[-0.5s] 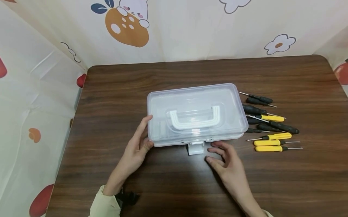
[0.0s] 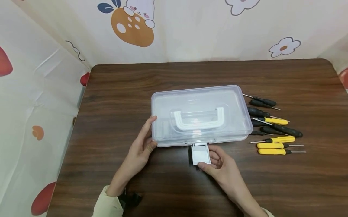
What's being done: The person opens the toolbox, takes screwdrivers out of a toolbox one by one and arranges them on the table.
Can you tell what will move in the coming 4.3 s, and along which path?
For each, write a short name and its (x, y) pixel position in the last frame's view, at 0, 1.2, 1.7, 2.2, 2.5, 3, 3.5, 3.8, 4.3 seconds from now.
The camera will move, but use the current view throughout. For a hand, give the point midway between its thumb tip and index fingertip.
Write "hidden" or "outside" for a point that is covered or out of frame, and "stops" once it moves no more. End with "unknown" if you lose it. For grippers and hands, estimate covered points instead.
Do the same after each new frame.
translucent plastic toolbox with white handle: (201, 117) (201, 117) (201, 116) (199, 112) (200, 111) (201, 110) (200, 108) (199, 99) (194, 71)
left hand: (157, 130) (158, 132) (173, 138) (172, 134) (173, 134) (173, 134) (172, 128) (169, 113) (168, 77)
right hand: (200, 157) (199, 148) (199, 147) (196, 141) (200, 142) (238, 131) (233, 121) (229, 110) (221, 76)

